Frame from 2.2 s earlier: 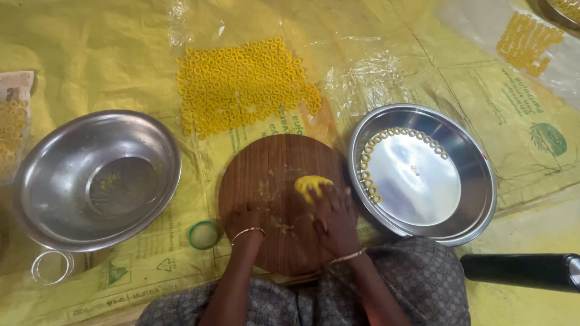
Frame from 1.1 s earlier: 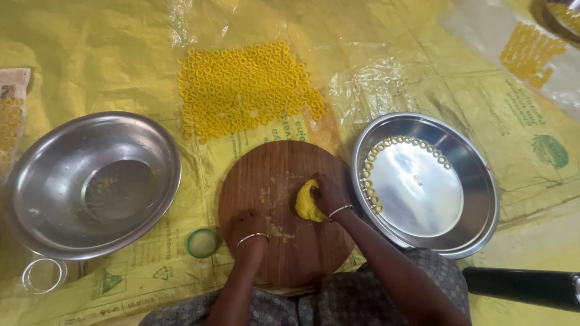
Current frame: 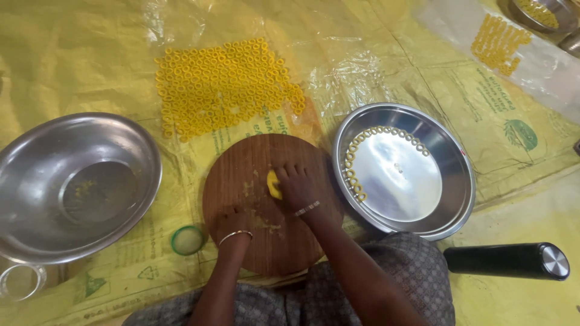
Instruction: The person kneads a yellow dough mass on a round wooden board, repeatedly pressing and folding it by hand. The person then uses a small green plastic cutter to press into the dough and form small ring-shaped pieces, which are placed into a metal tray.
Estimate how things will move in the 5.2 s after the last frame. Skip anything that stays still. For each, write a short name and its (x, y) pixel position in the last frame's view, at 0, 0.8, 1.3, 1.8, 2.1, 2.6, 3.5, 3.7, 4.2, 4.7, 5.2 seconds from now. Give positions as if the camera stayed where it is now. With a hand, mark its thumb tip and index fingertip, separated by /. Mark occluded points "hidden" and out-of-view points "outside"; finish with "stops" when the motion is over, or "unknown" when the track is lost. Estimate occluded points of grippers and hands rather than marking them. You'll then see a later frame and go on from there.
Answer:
yellow dough lump: (276, 184) (290, 215) (284, 193) (271, 194) (261, 182) (272, 219) (268, 204) (274, 202) (269, 197) (258, 189) (287, 227)
right hand: (275, 187)/(276, 170) (296, 216)/(303, 195) (288, 185)/(285, 172) (273, 210)/(270, 186) (261, 184)/(256, 170) (282, 237)/(276, 206) (279, 210)/(275, 189) (292, 235)/(277, 216) (273, 224)/(264, 201) (259, 186)/(257, 176) (305, 241)/(296, 232)

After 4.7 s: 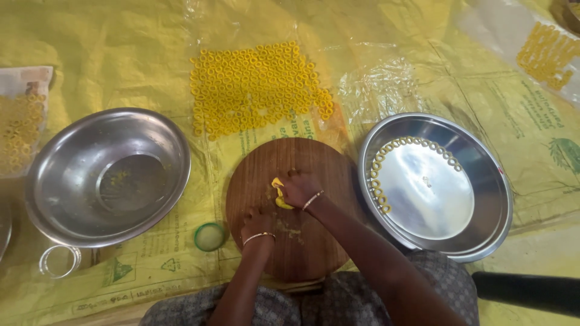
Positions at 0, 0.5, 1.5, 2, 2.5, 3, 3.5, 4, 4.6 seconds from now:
yellow dough lump: (283, 194) (310, 235) (291, 219) (291, 219) (291, 219) (291, 219) (291, 219) (290, 205) (292, 197)
left hand: (265, 233)/(266, 215) (264, 230)/(259, 211) (362, 250)/(371, 241) (326, 208)/(315, 190) (263, 122)/(269, 103) (244, 98)/(243, 76) (258, 83)/(249, 65) (278, 219)/(274, 190) (293, 213)/(280, 191)
right hand: (281, 189)/(280, 179) (325, 249)/(316, 239) (336, 121)/(333, 118) (318, 126)/(316, 114) (276, 284)/(251, 275) (277, 289)/(239, 265) (260, 300)/(226, 273) (301, 190)/(306, 173) (291, 197)/(288, 181)

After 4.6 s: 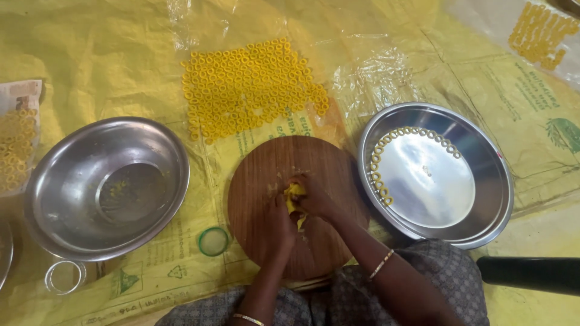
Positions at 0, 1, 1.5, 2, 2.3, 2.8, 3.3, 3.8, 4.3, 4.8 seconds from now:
yellow dough lump: (295, 199) (291, 208) (280, 199) (295, 210) (337, 196) (326, 207) (308, 190) (310, 175) (325, 208) (319, 206)
left hand: (296, 215)/(281, 194) (274, 252)/(273, 241) (277, 243)/(279, 233) (276, 248)/(277, 233) (276, 255)/(278, 234) (276, 247)/(276, 231) (275, 248)/(271, 228) (274, 239)/(267, 218) (293, 242)/(268, 216) (280, 245)/(273, 222)
right hand: (293, 199)/(288, 183) (284, 220)/(292, 185) (278, 191)/(277, 178) (310, 225)/(300, 196) (359, 209)/(345, 190) (339, 216)/(336, 198) (309, 198)/(308, 181) (306, 177)/(315, 168) (327, 219)/(324, 191) (335, 210)/(326, 196)

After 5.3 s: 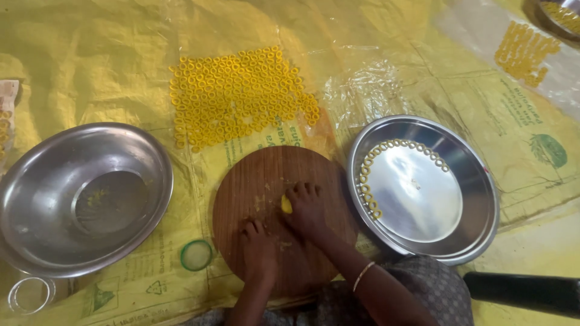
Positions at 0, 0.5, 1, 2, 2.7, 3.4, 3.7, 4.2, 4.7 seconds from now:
yellow dough lump: (288, 204) (288, 187) (319, 228) (283, 201) (307, 224) (310, 217) (311, 213) stops
left hand: (265, 255)/(267, 244) (265, 253)/(261, 243) (267, 249)/(258, 230) (264, 241)/(252, 226) (266, 253)/(258, 233) (307, 210)/(298, 204) (298, 205)/(297, 193) (305, 226)/(300, 200) (299, 217)/(299, 200)
right hand: (279, 210)/(287, 190) (273, 192)/(287, 169) (330, 266)/(321, 237) (286, 204)/(285, 181) (312, 223)/(312, 203) (314, 220)/(314, 200) stops

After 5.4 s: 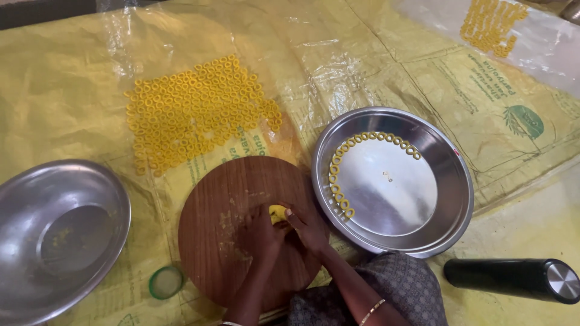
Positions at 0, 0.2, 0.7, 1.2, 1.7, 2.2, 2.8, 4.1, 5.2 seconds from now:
yellow dough lump: (278, 215) (281, 212) (288, 228) (295, 236) (274, 242) (278, 235) (277, 236) (284, 231) (286, 227)
left hand: (285, 225)/(270, 210) (274, 217)/(269, 200) (287, 241)/(275, 219) (302, 249)/(279, 218) (279, 223)/(258, 212) (272, 211)/(272, 195) (281, 228)/(268, 203) (276, 233)/(274, 209) (275, 231)/(275, 214)
right hand: (288, 211)/(280, 204) (289, 212)/(286, 203) (305, 204)/(280, 214) (305, 203)/(288, 201) (297, 204)/(289, 201) (290, 205)/(284, 201) (289, 209)/(284, 204) (291, 213)/(287, 205) (299, 206)/(295, 192)

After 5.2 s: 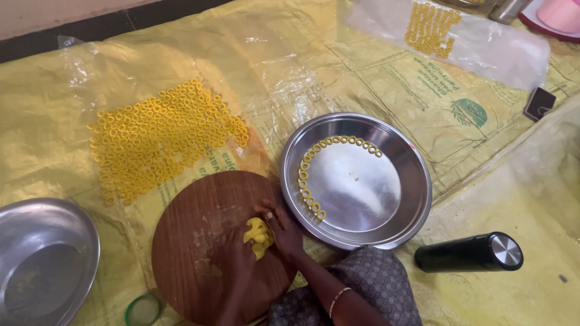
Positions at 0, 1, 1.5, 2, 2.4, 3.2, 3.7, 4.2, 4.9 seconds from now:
yellow dough lump: (258, 237) (260, 244) (259, 240) (255, 241) (257, 237) (259, 233) (258, 228) (260, 225) (256, 229)
left hand: (249, 243)/(247, 227) (252, 237)/(234, 228) (246, 230)/(242, 216) (262, 245)/(241, 228) (244, 227)/(237, 216) (257, 219)/(246, 209) (270, 242)/(244, 221) (259, 227)/(245, 214) (251, 246)/(245, 219)
right hand: (268, 215)/(264, 203) (274, 210)/(265, 202) (261, 215)/(254, 210) (264, 213)/(258, 206) (263, 213)/(257, 206) (268, 206)/(261, 198) (270, 209)/(263, 200) (265, 212)/(261, 200) (263, 212)/(259, 199)

